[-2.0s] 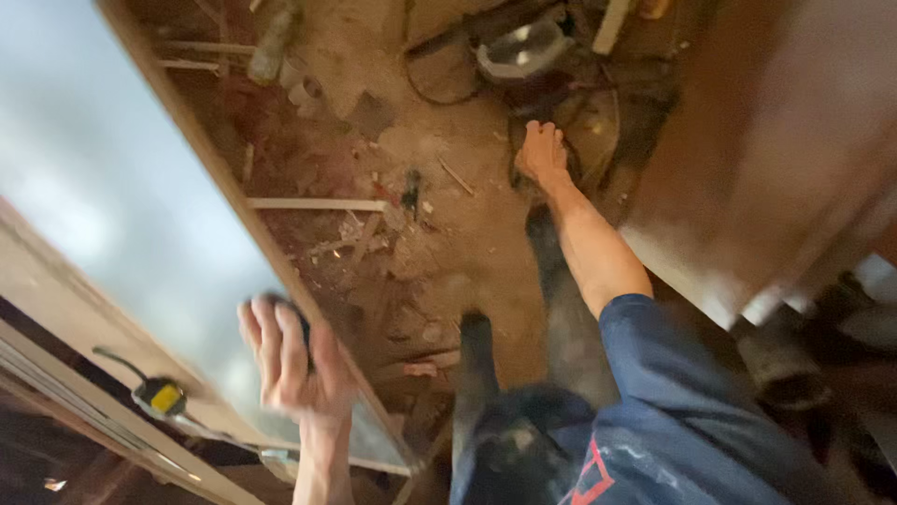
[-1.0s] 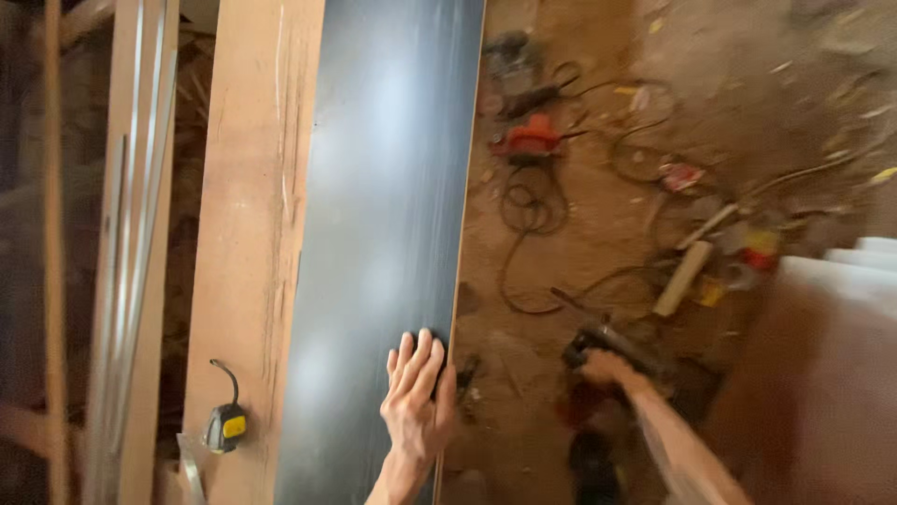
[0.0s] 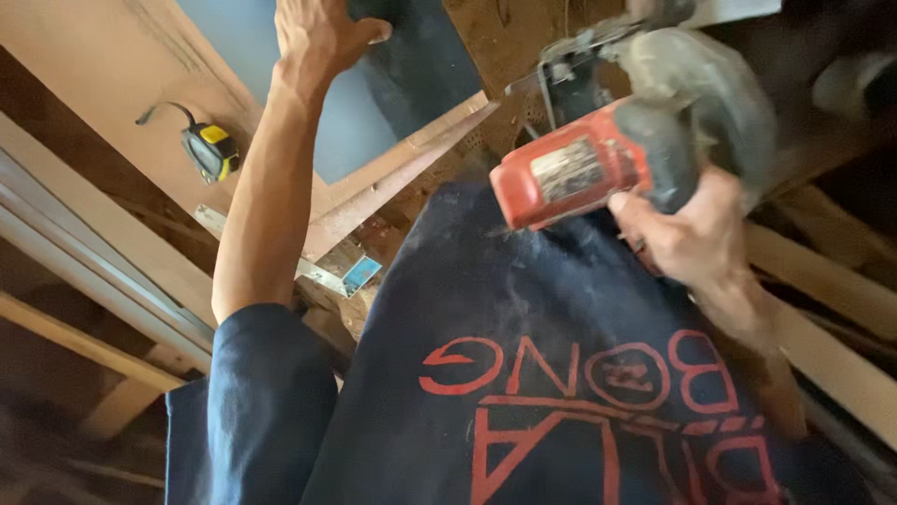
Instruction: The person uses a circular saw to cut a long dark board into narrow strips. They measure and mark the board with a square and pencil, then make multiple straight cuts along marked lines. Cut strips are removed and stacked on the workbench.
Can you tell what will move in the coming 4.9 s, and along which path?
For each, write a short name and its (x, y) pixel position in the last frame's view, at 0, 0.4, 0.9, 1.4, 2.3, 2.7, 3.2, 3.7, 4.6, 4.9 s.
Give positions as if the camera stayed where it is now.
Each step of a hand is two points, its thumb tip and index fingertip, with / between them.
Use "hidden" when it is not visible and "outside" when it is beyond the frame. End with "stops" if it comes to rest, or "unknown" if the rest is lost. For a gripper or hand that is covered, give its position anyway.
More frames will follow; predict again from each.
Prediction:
red and grey circular saw: (645, 140) (634, 166) (645, 84) (659, 75) (713, 124) (699, 155) (535, 135) (454, 125) (418, 117) (408, 112)
left hand: (383, 28)/outside (389, 35)/outside (448, 121)/(409, 134) (442, 120)/(413, 131) outside outside (193, 27)/outside outside outside outside
right hand: (618, 194)/(630, 164) (616, 208)/(622, 202) (642, 123)/(652, 124) (650, 107)/(660, 112) (672, 167)/(687, 132) (659, 185)/(683, 144) (509, 205)/(505, 148) (422, 174)/(440, 131) (347, 185)/(367, 143) (336, 176)/(353, 151)

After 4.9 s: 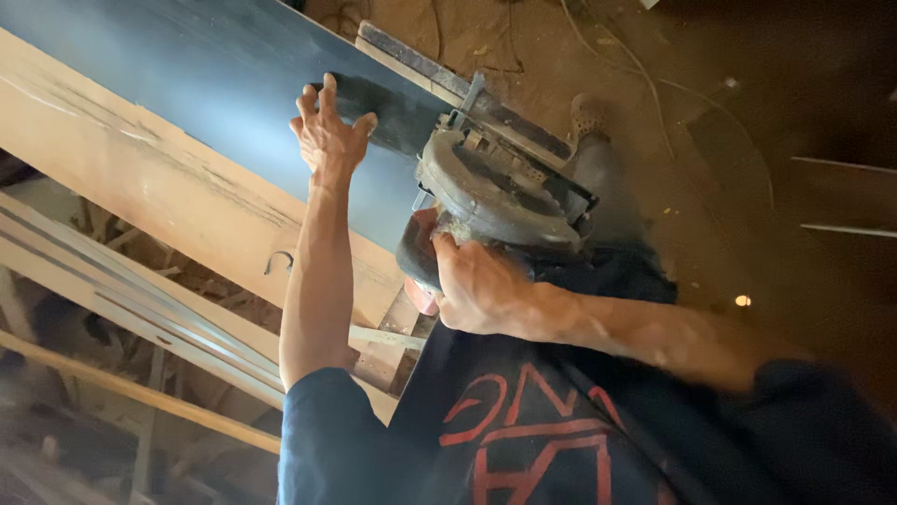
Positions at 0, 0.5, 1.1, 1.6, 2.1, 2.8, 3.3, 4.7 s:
red and grey circular saw: (484, 203) (475, 198) (449, 179) (424, 167) (376, 153) (332, 134) (283, 101) (271, 105)
left hand: (373, 121)/(325, 75) (374, 124)/(323, 73) (354, 123)/(324, 74) (333, 115)/(316, 72) (329, 112)/(293, 59) (286, 86)/(264, 50) (270, 66)/(270, 55) (469, 173)/(441, 159)
right hand: (441, 287)/(448, 257) (422, 285)/(439, 249) (401, 267)/(415, 232) (379, 255)/(394, 219) (357, 227)/(358, 200) (315, 208)/(313, 180) (260, 172)/(266, 150) (245, 156)/(248, 151)

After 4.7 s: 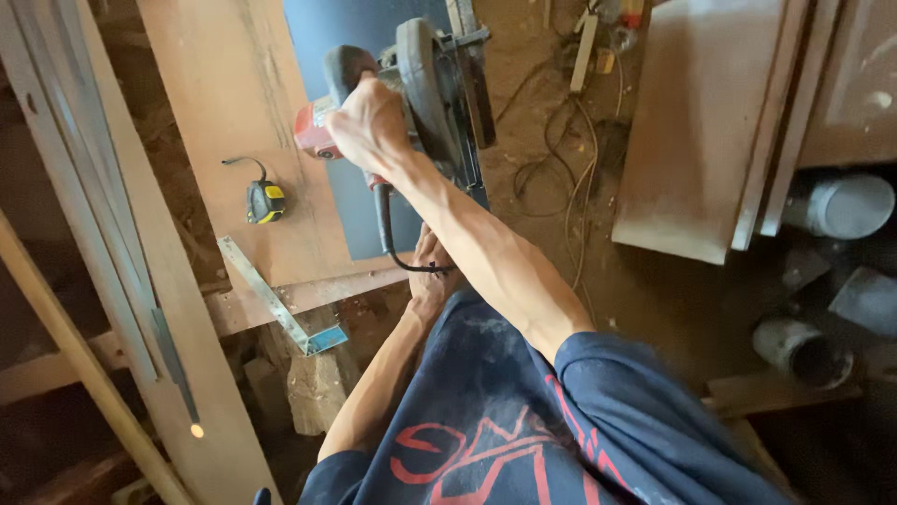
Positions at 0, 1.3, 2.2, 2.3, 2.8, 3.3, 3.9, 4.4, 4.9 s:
red and grey circular saw: (399, 105) (357, 66) outside outside outside outside outside outside outside
left hand: (461, 256)/(453, 231) (494, 237)/(491, 200) (458, 184)/(454, 162) (452, 158)/(440, 133) (470, 164)/(449, 128) (465, 149)/(447, 121) (454, 83)/(443, 46) (448, 68)/(439, 41) (448, 63)/(438, 33)
right hand: (346, 113)/(350, 111) (322, 49)/(335, 64) outside/(320, 2) outside/(321, 2) outside outside outside outside outside

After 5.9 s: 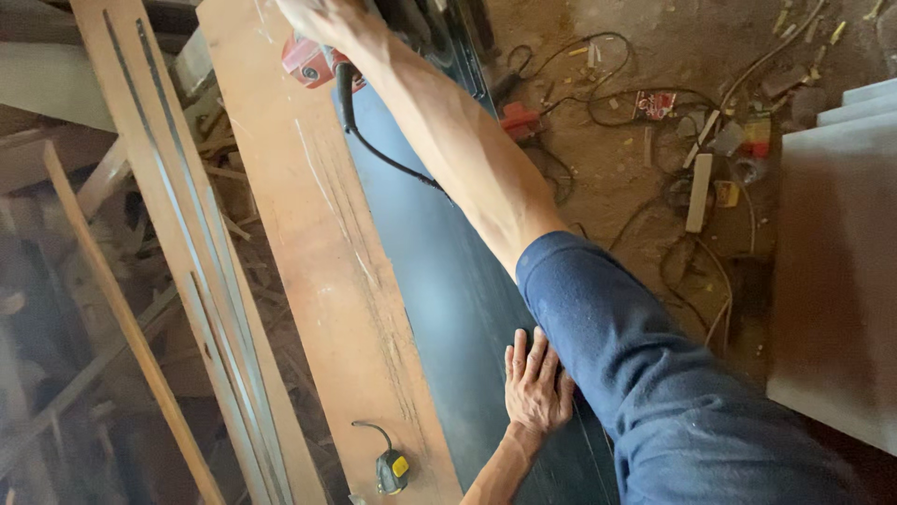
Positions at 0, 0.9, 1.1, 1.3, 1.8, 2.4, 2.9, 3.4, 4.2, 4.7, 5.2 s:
red and grey circular saw: (378, 28) (517, 208) (723, 333) (777, 383) (765, 381) (675, 291) (635, 273) (640, 286) stops
long narrow dark strip: hidden (556, 317) (556, 317) (556, 317) (556, 317) (556, 317) (556, 317) (556, 317) (556, 317) (599, 375) outside
left hand: (571, 374)/(557, 340) (573, 374)/(556, 340) (571, 373)/(554, 338) (576, 371)/(556, 342) (748, 393)/(737, 375) (663, 334)/(653, 328) (631, 337)/(620, 333) (649, 332)/(639, 327) outside/(614, 493) outside outside
right hand: (305, 20)/(309, 27) (540, 230)/(539, 223) (709, 366)/(709, 344) (759, 404)/(753, 370) (727, 413)/(727, 391) (647, 331)/(637, 307) (621, 301)/(615, 299) (639, 317)/(629, 307) (602, 482)/(621, 443) (646, 490)/(640, 478) outside

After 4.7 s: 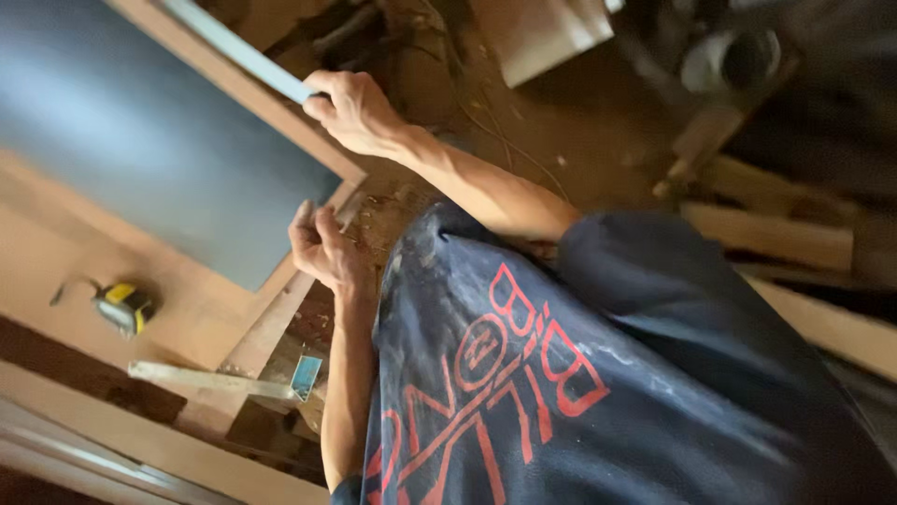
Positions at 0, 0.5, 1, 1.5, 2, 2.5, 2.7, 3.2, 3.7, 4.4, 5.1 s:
long narrow dark strip: (231, 45) (367, 54) (844, 66) outside outside outside outside outside outside (505, 59) (316, 240)
left hand: (323, 209)/(312, 196) (422, 59)/(426, 48) (578, 35)/(569, 48) (445, 134)/(444, 138) (451, 133)/(444, 137) (453, 134)/(443, 140) (450, 133)/(442, 140) (448, 135)/(442, 144) (486, 130)/(478, 131) (567, 95)/(565, 97) (410, 228)/(383, 202)
right hand: (317, 107)/(315, 106) (653, 205)/(645, 187) (688, 3)/outside outside outside outside outside outside outside (594, 113)/(587, 105) (578, 167)/(560, 146)

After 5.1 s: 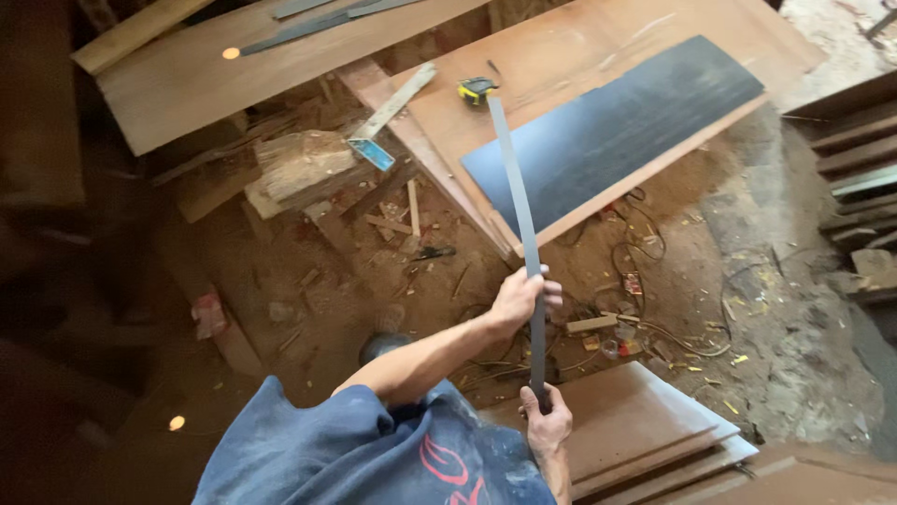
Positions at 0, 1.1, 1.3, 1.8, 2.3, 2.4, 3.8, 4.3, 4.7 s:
long narrow dark strip: (526, 231) (434, 6) (428, 2) outside outside outside outside stops
left hand: (540, 277)/(548, 270) (378, 132)/(385, 137) (350, 134)/(352, 132) (335, 98)/(339, 96) (307, 34)/(312, 34) (308, 30)/(312, 30) (321, 110)/(326, 109) (356, 162)/(358, 159) (381, 171)/(383, 167)
right hand: (525, 389)/(531, 384) (422, 31)/(423, 43) (403, 56)/(403, 62) (385, 37)/(387, 36) (356, 34)/(368, 40) (347, 78)/(355, 85) (361, 103)/(355, 115) (399, 122)/(391, 126) (442, 134)/(433, 143)

